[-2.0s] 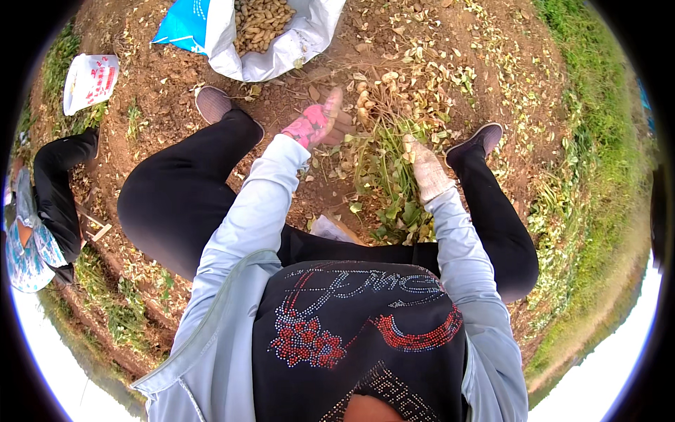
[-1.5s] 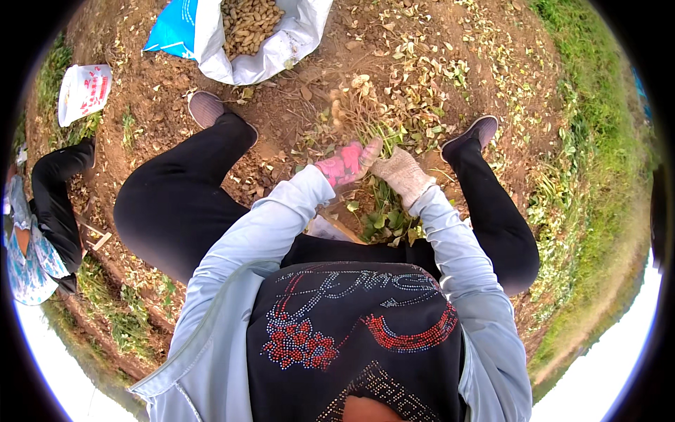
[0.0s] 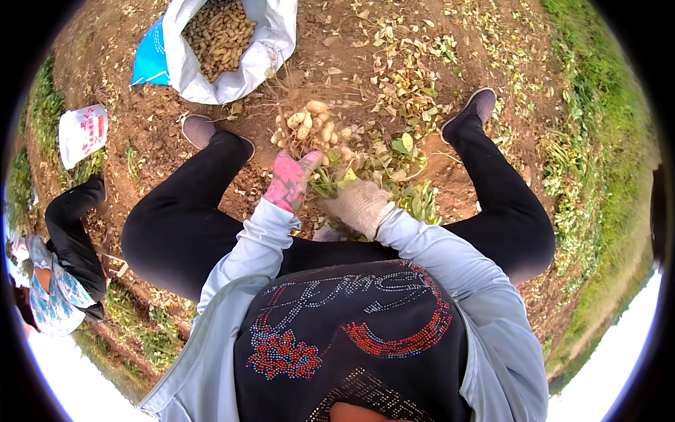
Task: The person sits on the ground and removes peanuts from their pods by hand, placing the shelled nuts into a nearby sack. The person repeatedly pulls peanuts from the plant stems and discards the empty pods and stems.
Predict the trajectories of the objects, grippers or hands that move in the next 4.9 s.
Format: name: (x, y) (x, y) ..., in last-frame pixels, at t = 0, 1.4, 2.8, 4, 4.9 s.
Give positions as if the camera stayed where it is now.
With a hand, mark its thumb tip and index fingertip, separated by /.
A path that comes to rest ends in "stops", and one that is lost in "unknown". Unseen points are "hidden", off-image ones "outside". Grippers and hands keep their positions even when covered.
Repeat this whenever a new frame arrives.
uprooted peanut plant bunch: (335, 169) (342, 164) (352, 161) (348, 166) (352, 167)
left hand: (319, 158)/(312, 148) (333, 138)/(324, 119) (344, 139)/(343, 127) (342, 136)/(349, 129) (347, 143)/(352, 130)
right hand: (320, 207)/(342, 201) (325, 98)/(321, 98) (374, 69)/(367, 80) (329, 100)/(327, 101) (335, 99)/(334, 105)

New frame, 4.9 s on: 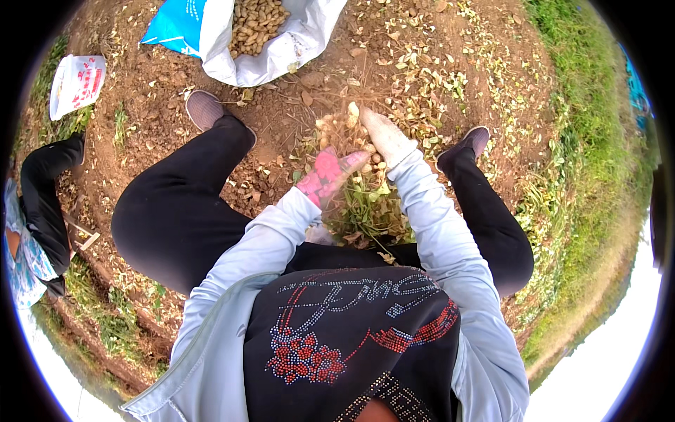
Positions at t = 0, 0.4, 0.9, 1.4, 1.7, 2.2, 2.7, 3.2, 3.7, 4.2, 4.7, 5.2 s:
uprooted peanut plant bunch: (361, 179) (349, 179) (355, 180) (347, 176) (349, 173) (355, 175) (345, 182) (342, 169) (358, 170) (361, 181) (362, 179) (358, 184)
left hand: (362, 156)/(366, 144) (345, 153)/(334, 152) (346, 154)/(340, 147) (334, 148)/(328, 139) (334, 147)/(325, 142) (341, 145)/(344, 144) (336, 169)/(318, 176) (330, 159)/(323, 153) (348, 145)/(349, 138) (364, 144)/(364, 133) (369, 151)/(366, 143) (359, 146)/(341, 139)
right hand: (362, 112)/(355, 117) (347, 125)/(347, 114) (394, 103)/(386, 112) (394, 98)/(380, 101) (389, 102)/(374, 107) (378, 94)/(361, 103) (315, 84)/(316, 77) (315, 110)/(316, 114) (384, 98)/(376, 108) (365, 149)/(376, 143) (401, 120)/(383, 133) (354, 121)/(355, 119)

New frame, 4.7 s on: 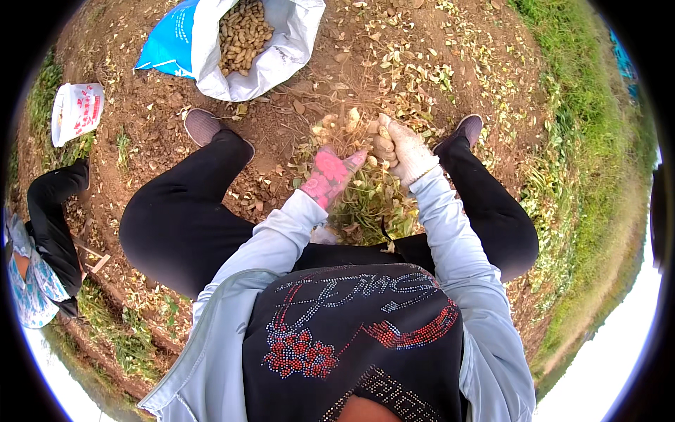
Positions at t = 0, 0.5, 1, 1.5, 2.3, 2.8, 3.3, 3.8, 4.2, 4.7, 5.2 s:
uprooted peanut plant bunch: (359, 177) (355, 183) (354, 179) (349, 175) (343, 174) (349, 172) (353, 173) (352, 174) (353, 177) (349, 181) (354, 177)
handful of peanut pods: (381, 127) (369, 126) (358, 125) (356, 90) hidden hidden hidden hidden hidden hidden (380, 135)
left hand: (361, 149)/(359, 142) (352, 146)/(334, 142) (350, 144)/(336, 148) (342, 142)/(322, 157) (330, 135)/(324, 138) (330, 137)/(345, 129) (343, 150)/(346, 141) (350, 160)/(353, 149) (344, 150)/(353, 147) (346, 156)/(348, 151) (344, 147)/(352, 142)
right hand: (388, 115)/(372, 130) (343, 121)/(344, 120) (367, 106)/(347, 120) (387, 70)/(356, 78) (368, 139)/(361, 147) (362, 157)/(368, 156) (357, 144)/(359, 147) (363, 142)/(372, 153) (385, 126)/(378, 131) (351, 153)/(361, 148) (389, 122)/(373, 122)

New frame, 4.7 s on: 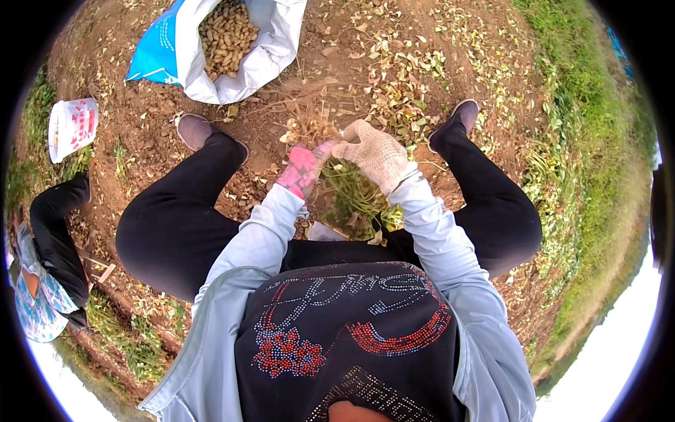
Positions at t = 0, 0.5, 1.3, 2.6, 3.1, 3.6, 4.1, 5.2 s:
uprooted peanut plant bunch: (342, 174) (346, 171) (351, 175) (339, 167) (340, 170) (346, 177) (347, 175) (352, 184)
handful of peanut pods: hidden (371, 125) hidden (331, 80) hidden hidden hidden hidden
left hand: (336, 149)/(339, 144) (332, 140)/(341, 134) (358, 177)/(365, 148) (336, 151)/(328, 135) (339, 148)/(339, 126) (354, 164)/(354, 139) (351, 159)/(346, 138) (345, 153)/(371, 147)
right hand: (340, 146)/(351, 141) (379, 112)/(363, 113) (331, 123)/(306, 133) (330, 57)/(322, 65) (334, 129)/(317, 114) (329, 130)/(319, 129) (342, 146)/(318, 122) (325, 145)/(318, 155)

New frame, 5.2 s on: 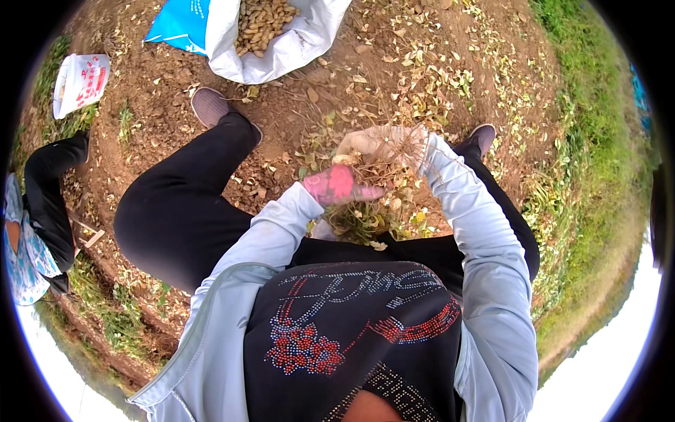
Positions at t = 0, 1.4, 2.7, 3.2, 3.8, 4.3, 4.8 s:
uprooted peanut plant bunch: (369, 192) (352, 180) (355, 179) (349, 167) (349, 168) (362, 180) (356, 179)
left hand: (370, 161)/(393, 157) (361, 150)/(353, 134) (365, 153)/(362, 136) (344, 152)/(341, 141) (337, 150)/(349, 134) (357, 151)/(365, 142) (364, 150)/(367, 140)
right hand: (352, 149)/(340, 156) (362, 116)/(360, 105) (365, 117)/(364, 112) (416, 109)/(410, 121) (373, 83)/(347, 96) (361, 137)/(349, 126) (365, 140)/(364, 126)

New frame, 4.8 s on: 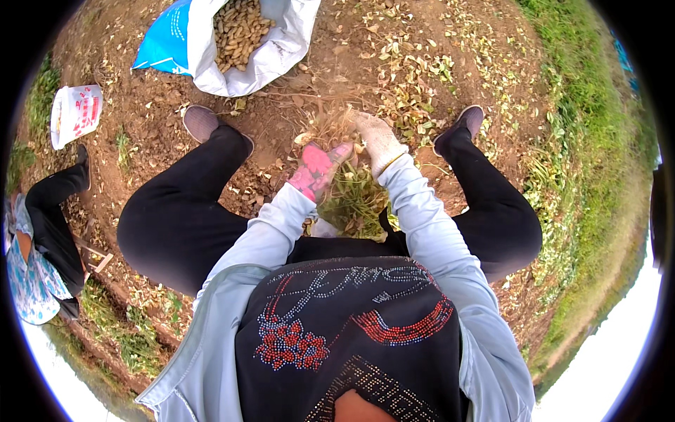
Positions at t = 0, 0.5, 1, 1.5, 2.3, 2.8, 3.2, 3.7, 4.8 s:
uprooted peanut plant bunch: (346, 174) (347, 170) (343, 172) (349, 171) (346, 165) (367, 150) (337, 162) (341, 173) (338, 174)
left hand: (349, 145)/(352, 135) (335, 136)/(344, 133) (331, 135)/(338, 137) (340, 140)/(347, 132) (339, 136)/(346, 127) (353, 139)/(333, 119) (332, 134)/(329, 127) (319, 122)/(320, 122) (332, 139)/(341, 143)
right hand: (350, 136)/(347, 122) (390, 109)/(377, 116) (343, 141)/(347, 134) (391, 109)/(381, 121) (351, 157)/(340, 145) (379, 158)/(383, 147) (339, 185)/(350, 159) (365, 150)/(355, 147) (322, 102)/(317, 103)

